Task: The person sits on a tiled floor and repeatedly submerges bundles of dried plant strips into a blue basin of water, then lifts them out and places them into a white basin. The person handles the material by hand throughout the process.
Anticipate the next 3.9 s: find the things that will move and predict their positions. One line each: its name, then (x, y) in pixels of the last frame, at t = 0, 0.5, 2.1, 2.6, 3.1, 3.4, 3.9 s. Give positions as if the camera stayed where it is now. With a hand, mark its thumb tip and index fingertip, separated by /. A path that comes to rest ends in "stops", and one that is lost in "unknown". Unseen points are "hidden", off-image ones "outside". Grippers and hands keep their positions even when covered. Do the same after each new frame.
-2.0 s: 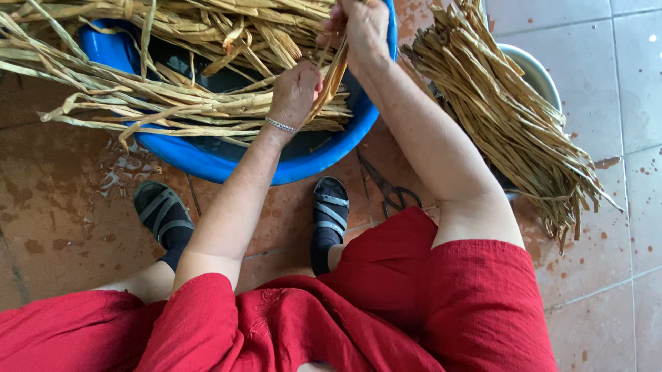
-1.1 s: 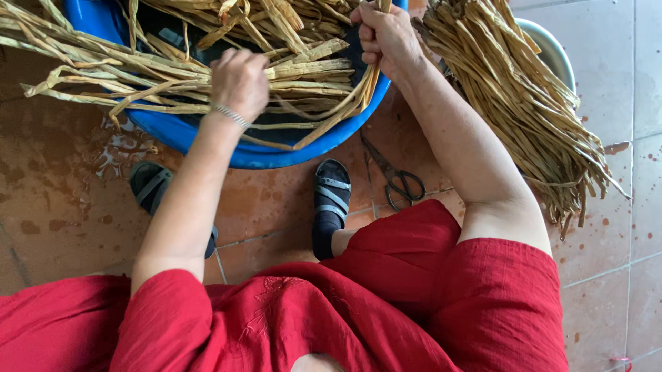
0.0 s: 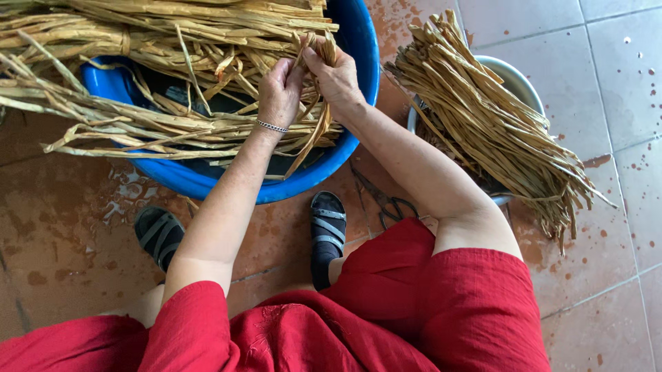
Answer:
small bunch of dried plant strips: (322, 119) (324, 120) (357, 106) (370, 110) (363, 127) (365, 135) (362, 129)
left hand: (304, 64)/(303, 72) (308, 73)/(316, 82) (325, 161)/(326, 175) (303, 187)/(306, 198) (245, 149)/(244, 152) (265, 133)/(269, 134) (324, 102)/(332, 91)

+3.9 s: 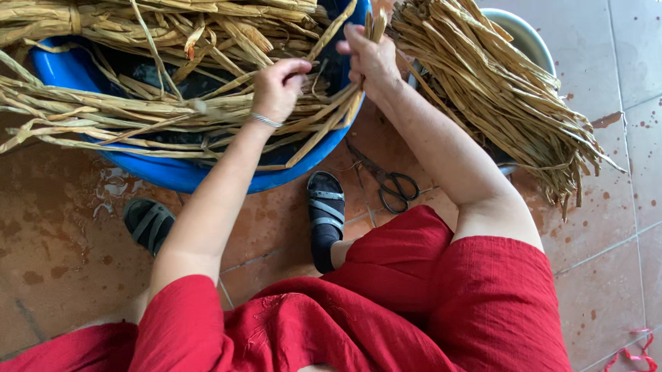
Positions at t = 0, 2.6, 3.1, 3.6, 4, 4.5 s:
small bunch of dried plant strips: (344, 105) (345, 68) (320, 75) (263, 41) (253, 102) (263, 94)
loose bundle of long plant strips: (171, 116) (171, 116) (171, 116) (171, 116) (217, 117) (148, 109)
left hand: (302, 77)/(309, 64) (263, 135)/(262, 139) (327, 125)/(284, 42) (227, 72)/(213, 62) (205, 110)/(204, 96) (224, 122)/(223, 116)

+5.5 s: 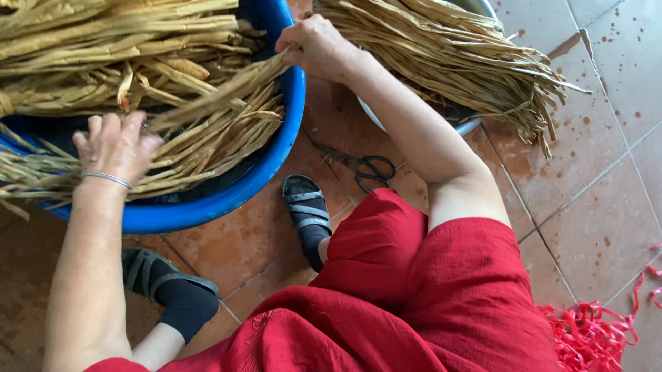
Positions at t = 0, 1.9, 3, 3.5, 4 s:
small bunch of dried plant strips: (230, 90) (399, 9) hidden hidden hidden
loose bundle of long plant strips: (171, 165) (171, 165) (139, 170) (104, 183) (104, 183)
thin bunch of dried plant strips: hidden hidden hidden (197, 88) (191, 134)
left hand: (163, 137)/(141, 112) outside (195, 131)/(187, 118) (189, 98)/(192, 95) (210, 154)/(211, 153)
right hand: (281, 58)/(276, 46) (487, 43)/(484, 36) (286, 130)/(260, 104) (247, 147)/(238, 136) (189, 75)/(186, 73)

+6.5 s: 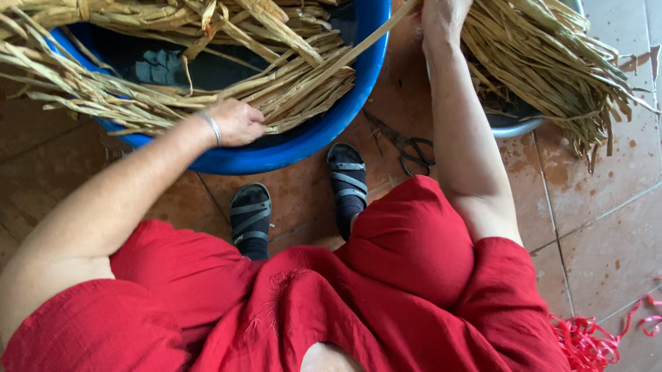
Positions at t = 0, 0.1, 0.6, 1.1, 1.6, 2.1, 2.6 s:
thin bunch of dried plant strips: (346, 57) (356, 69) (335, 109) (306, 53) (337, 53) (349, 48) (369, 67)
left hand: (262, 124)/(261, 124) (249, 116)/(251, 114) (285, 62)/(275, 70) (290, 68)/(295, 67) (333, 38)/(332, 56) (327, 62)/(324, 83) (299, 96)/(295, 115)
right hand: outside outside (351, 29)/(338, 44) (320, 34)/(308, 33) (342, 10)/(329, 14) outside outside

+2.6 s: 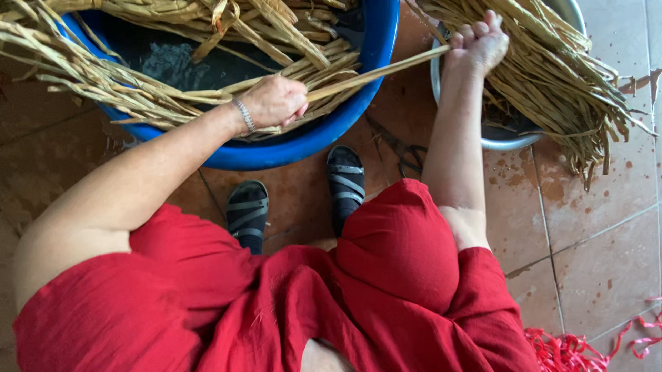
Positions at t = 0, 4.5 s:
thin bunch of dried plant strips: (374, 74) (344, 72)
left hand: (303, 99)/(298, 116) (164, 39)/(157, 33)
right hand: (503, 10)/outside (352, 40)/(346, 35)

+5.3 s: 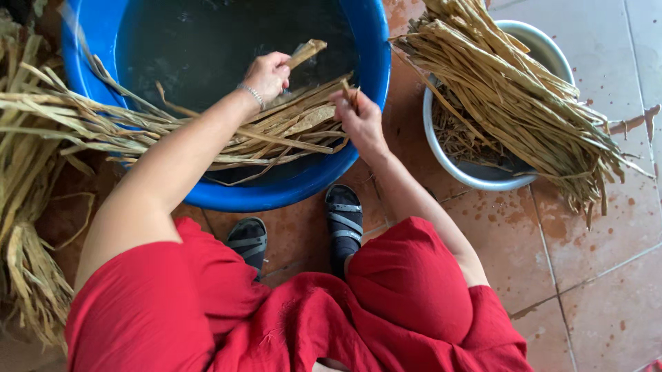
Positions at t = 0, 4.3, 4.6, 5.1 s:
thin bunch of dried plant strips: (341, 129) (351, 110) (368, 121) (351, 110)
left hand: (293, 66)/(299, 64) (292, 61)/(286, 57) (295, 51)/(294, 53) (300, 57)/(305, 57)
right hand: (338, 99)/(334, 98) (382, 39)/(372, 54) (375, 52)/(369, 58) (355, 41)/(351, 43)

